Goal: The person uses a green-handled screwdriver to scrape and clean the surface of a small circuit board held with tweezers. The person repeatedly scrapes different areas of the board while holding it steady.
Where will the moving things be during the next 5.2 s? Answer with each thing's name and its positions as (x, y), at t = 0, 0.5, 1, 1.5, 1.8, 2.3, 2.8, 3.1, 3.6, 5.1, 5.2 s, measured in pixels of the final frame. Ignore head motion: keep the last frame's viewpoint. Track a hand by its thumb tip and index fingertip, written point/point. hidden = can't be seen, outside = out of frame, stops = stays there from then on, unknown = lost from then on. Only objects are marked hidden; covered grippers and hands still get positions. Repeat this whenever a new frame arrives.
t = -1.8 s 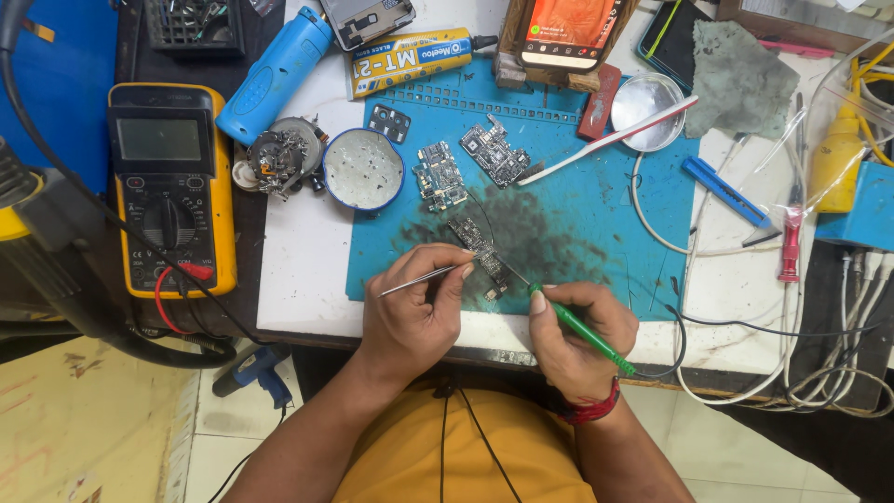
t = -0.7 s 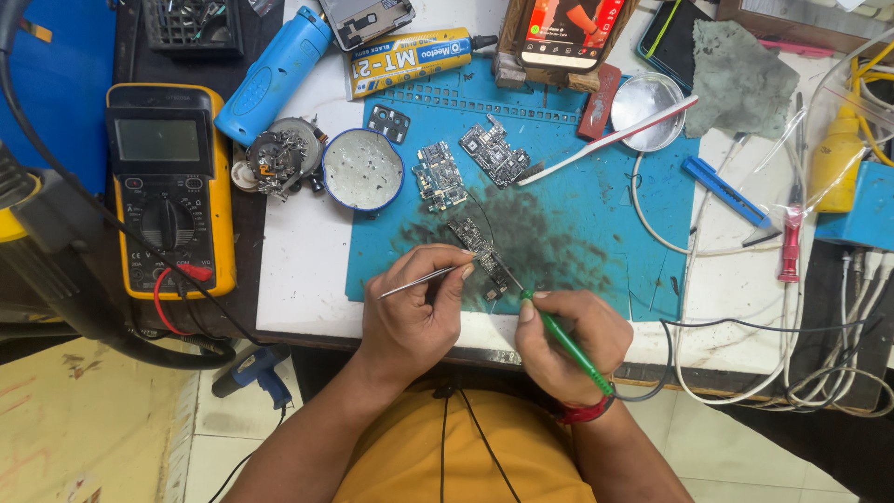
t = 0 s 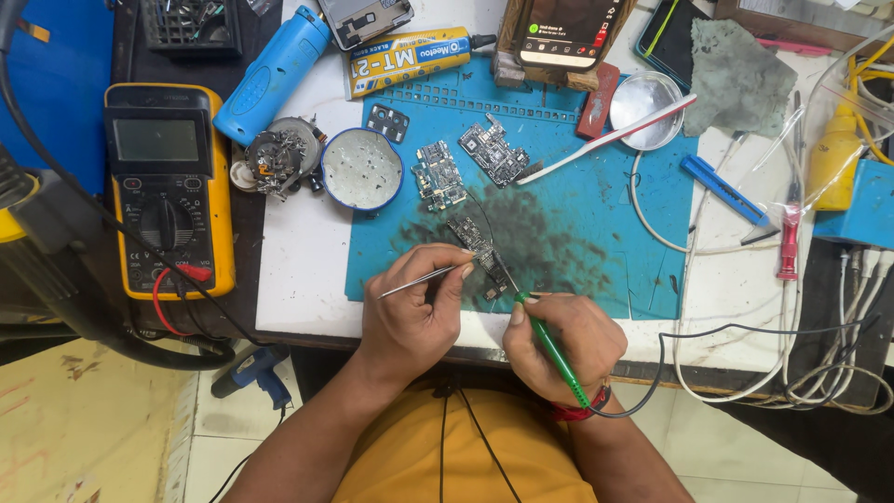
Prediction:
green-handled screwdriver-like tool: (542, 333) (546, 330) (551, 329) (551, 329) (550, 328) (551, 329) (550, 329) (559, 324) (554, 324) stops
right hand: (518, 306)/(534, 303) (523, 303)/(536, 300) (528, 300)/(540, 302) (528, 300)/(541, 302) (528, 299)/(540, 300) (528, 300)/(540, 301) (527, 299)/(539, 303) (538, 300)/(548, 299) (531, 301)/(543, 298) stops

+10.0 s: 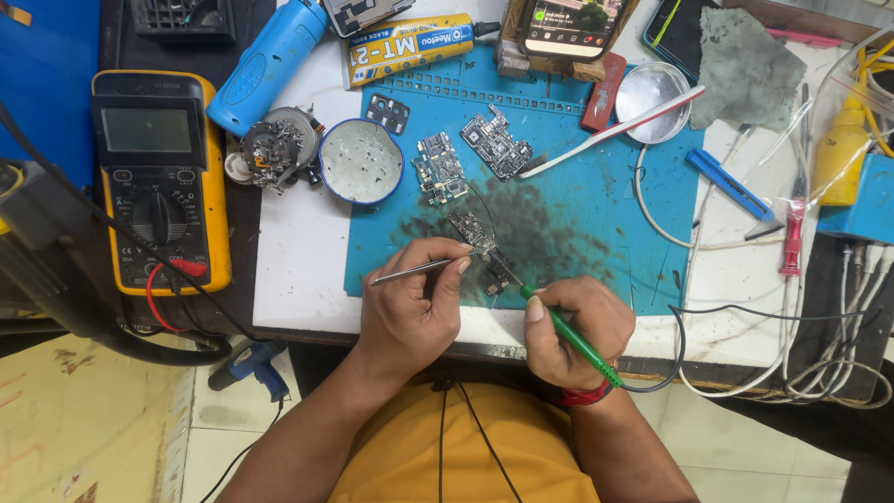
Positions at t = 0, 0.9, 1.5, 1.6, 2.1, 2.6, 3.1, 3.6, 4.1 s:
green-handled screwdriver-like tool: (557, 320) (560, 322) (557, 321) (555, 321) (544, 283) (558, 290) (662, 183) (668, 236) (566, 321)
right hand: (535, 296)/(545, 299) (538, 296)/(546, 301) (532, 298)/(543, 302) (532, 298)/(543, 302) (502, 289)/(522, 256) (533, 277)/(542, 245) (646, 159)/(649, 154) (661, 219)/(663, 197) (543, 300)/(554, 293)

